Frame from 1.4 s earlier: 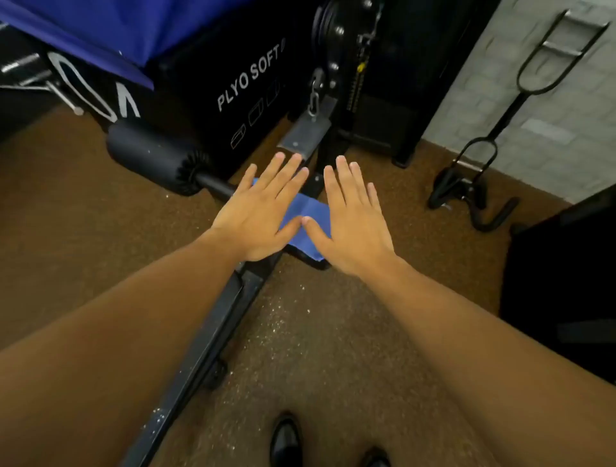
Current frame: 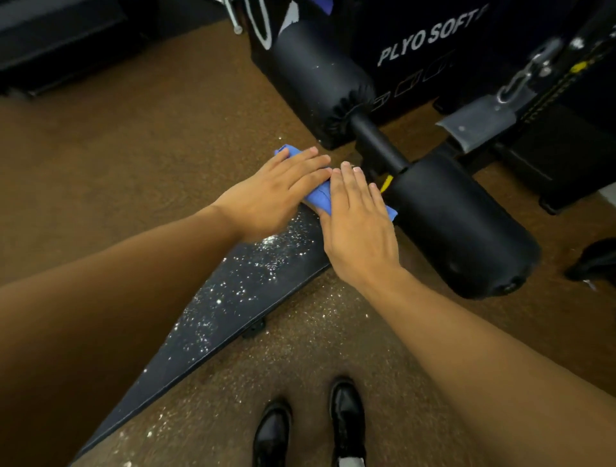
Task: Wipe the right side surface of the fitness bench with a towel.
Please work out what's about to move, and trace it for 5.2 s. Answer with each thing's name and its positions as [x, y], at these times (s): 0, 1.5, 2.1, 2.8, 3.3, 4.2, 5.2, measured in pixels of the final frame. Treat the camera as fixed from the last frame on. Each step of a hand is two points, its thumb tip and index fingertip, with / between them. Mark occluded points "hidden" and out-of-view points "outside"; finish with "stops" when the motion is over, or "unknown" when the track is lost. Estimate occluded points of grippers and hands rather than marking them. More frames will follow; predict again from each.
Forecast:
blue towel: [332, 188] [296, 236] [297, 227] [297, 225] [303, 223] [301, 230] [301, 243]
left hand: [292, 199]/[323, 169] [253, 252]/[232, 226] [249, 259]/[225, 242] stops
right hand: [326, 210]/[342, 174] [291, 241]/[289, 205] [287, 228]/[283, 202] [284, 226]/[284, 197] [291, 226]/[293, 196] [288, 235]/[289, 205] [293, 249]/[290, 219]

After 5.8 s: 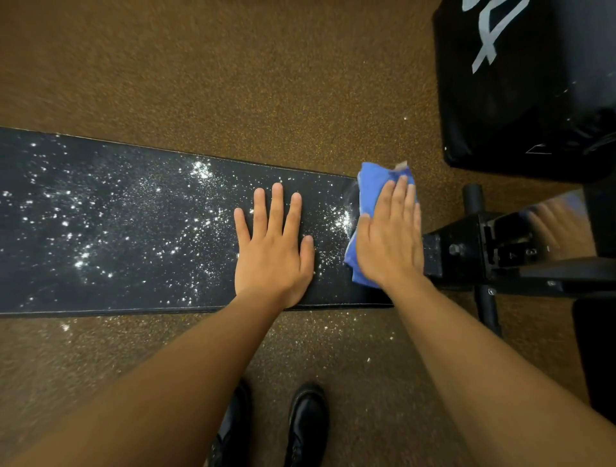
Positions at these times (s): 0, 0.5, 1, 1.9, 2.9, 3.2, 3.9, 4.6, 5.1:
blue towel: [380, 224] [372, 217] [369, 221] [349, 229] [359, 251] [358, 215] [368, 231] [341, 247] [342, 231]
left hand: [306, 232]/[291, 191] [307, 232]/[293, 191] [307, 232]/[293, 191] [306, 233]/[292, 191] [307, 233]/[293, 191] [308, 234]/[293, 192] [307, 233]/[293, 191] [304, 232]/[291, 191] [255, 227]/[242, 185]
right hand: [368, 215]/[396, 180] [361, 207]/[389, 175] [352, 213]/[375, 179] [333, 222]/[354, 186] [343, 249]/[363, 213] [341, 206]/[368, 173] [352, 222]/[375, 187] [327, 247]/[341, 207] [321, 226]/[342, 186]

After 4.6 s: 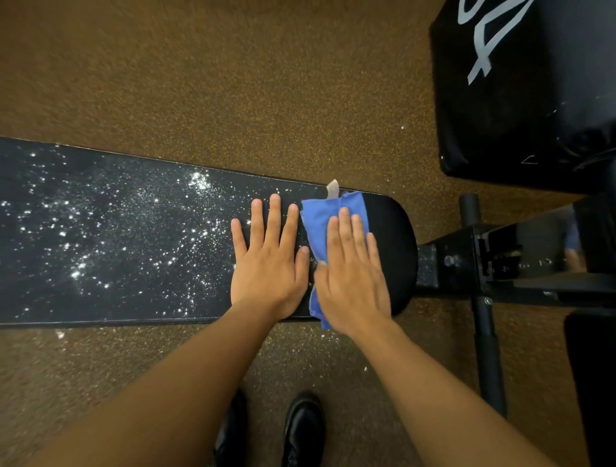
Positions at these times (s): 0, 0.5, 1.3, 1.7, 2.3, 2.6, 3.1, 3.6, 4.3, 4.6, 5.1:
blue towel: [337, 258] [338, 243] [330, 256] [324, 254] [313, 220] [343, 241] [337, 225] [322, 225] [328, 252] [294, 259] [293, 267]
left hand: [301, 244]/[289, 203] [252, 239]/[240, 196] [253, 241]/[244, 200] stops
right hand: [324, 258]/[337, 219] [318, 237]/[338, 198] [314, 251]/[337, 214] [309, 248]/[332, 211] [297, 212]/[326, 179] [323, 232]/[352, 200] [319, 216]/[349, 186] [304, 216]/[333, 185] [310, 246]/[336, 210] [275, 267]/[297, 227] [273, 276]/[296, 234]

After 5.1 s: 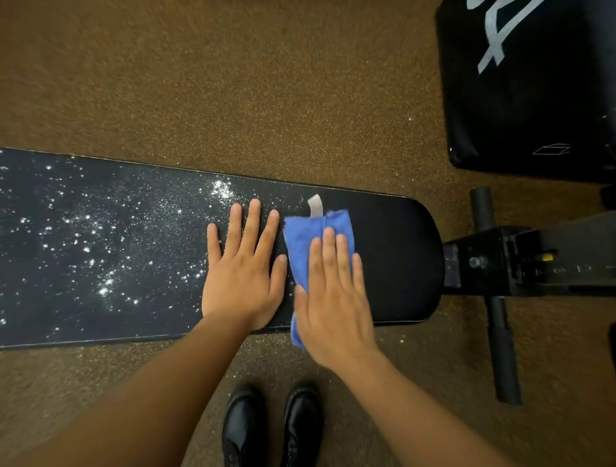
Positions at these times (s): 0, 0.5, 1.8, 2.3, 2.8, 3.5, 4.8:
blue towel: [321, 275] [323, 268] [356, 256] [350, 261] [353, 262] [318, 243] [312, 237]
left hand: [280, 253]/[269, 211] [280, 253]/[270, 211] [279, 252]/[269, 210] [280, 253]/[269, 211] [279, 252]/[269, 210] [278, 252]/[268, 210] [231, 243]/[217, 197]
right hand: [302, 285]/[322, 241] [306, 277]/[322, 231] [339, 253]/[360, 214] [335, 260]/[352, 220] [339, 262]/[355, 222] [299, 243]/[317, 201] [289, 224]/[314, 184]

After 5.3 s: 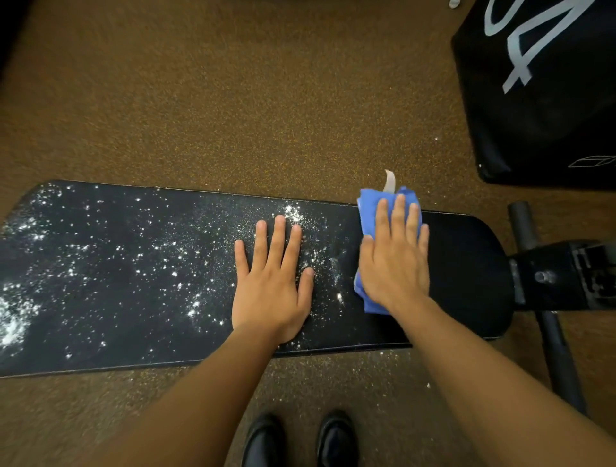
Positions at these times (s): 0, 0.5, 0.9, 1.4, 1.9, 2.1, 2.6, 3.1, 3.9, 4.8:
blue towel: [387, 249] [382, 243] [396, 270] [390, 262] [371, 270] [349, 257] [348, 252] [351, 252] [380, 281] [337, 270]
right hand: [370, 236]/[389, 202] [365, 229]/[384, 198] [379, 258]/[395, 223] [371, 248]/[388, 216] [353, 258]/[368, 222] [330, 249]/[346, 214] [327, 240]/[349, 207] [333, 240]/[352, 207] [364, 276]/[376, 236] [315, 265]/[330, 224]

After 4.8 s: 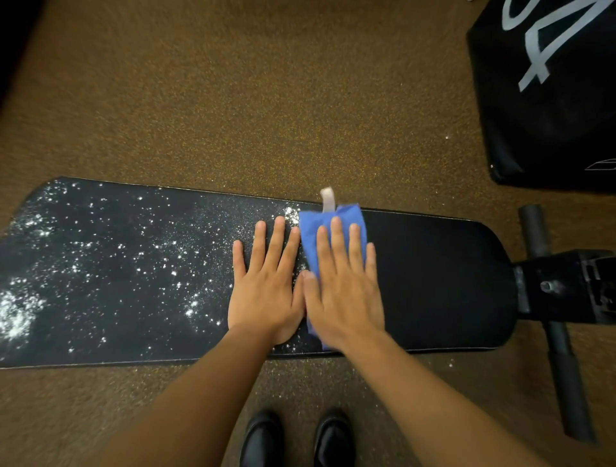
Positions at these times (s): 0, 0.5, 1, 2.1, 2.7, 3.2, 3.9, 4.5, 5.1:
blue towel: [335, 274] [352, 246] [375, 273] [346, 277] [333, 249] [341, 250] [304, 239] [299, 243] [290, 252]
left hand: [302, 268]/[292, 226] [304, 268]/[292, 227] [303, 268]/[291, 226] [249, 259]/[235, 217] stops
right hand: [313, 268]/[330, 227] [332, 232]/[351, 197] [357, 263]/[374, 224] [327, 270]/[341, 226] [315, 233]/[340, 201] [322, 238]/[350, 205] [283, 225]/[307, 189] [275, 232]/[299, 194] [268, 244]/[289, 204]

